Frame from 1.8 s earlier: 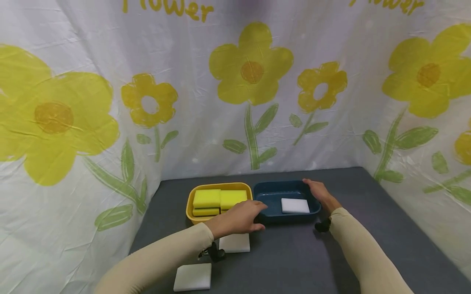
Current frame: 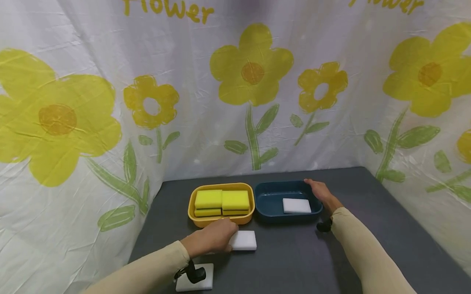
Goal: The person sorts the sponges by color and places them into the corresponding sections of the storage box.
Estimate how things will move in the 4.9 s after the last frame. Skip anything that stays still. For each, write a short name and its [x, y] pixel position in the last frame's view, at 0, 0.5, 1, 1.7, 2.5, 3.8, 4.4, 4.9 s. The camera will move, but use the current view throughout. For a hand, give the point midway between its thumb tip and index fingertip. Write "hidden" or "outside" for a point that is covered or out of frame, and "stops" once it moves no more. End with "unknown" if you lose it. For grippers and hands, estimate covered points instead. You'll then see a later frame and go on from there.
white sponge: [242, 240] [264, 216] [282, 202] [298, 200] [301, 204] stops
left hand: [229, 242] [252, 218] [270, 203] [284, 202] [289, 205] [255, 212] [221, 224] [198, 237]

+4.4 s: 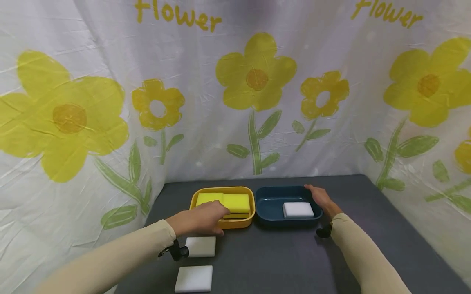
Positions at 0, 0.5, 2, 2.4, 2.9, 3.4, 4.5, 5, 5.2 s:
white sponge: [200, 247] [200, 247] [204, 246] [206, 246] [225, 232] [250, 208] [276, 207] [276, 210] [277, 211]
left hand: [222, 226] [198, 238] [193, 249] [194, 249] [213, 233] [239, 211] [265, 209] stops

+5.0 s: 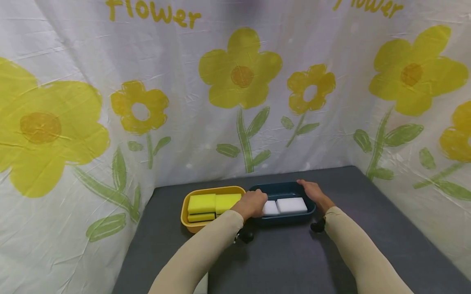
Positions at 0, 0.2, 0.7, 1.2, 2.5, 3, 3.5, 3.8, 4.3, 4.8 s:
white sponge: [202, 285] [202, 285] [202, 285] [202, 285] [202, 285] [193, 293] [197, 287] [220, 258] [261, 214] [276, 203]
left hand: [259, 208] [259, 209] [261, 208] [257, 206] [207, 253] [186, 285] [191, 279] [213, 250] [250, 210] [264, 202]

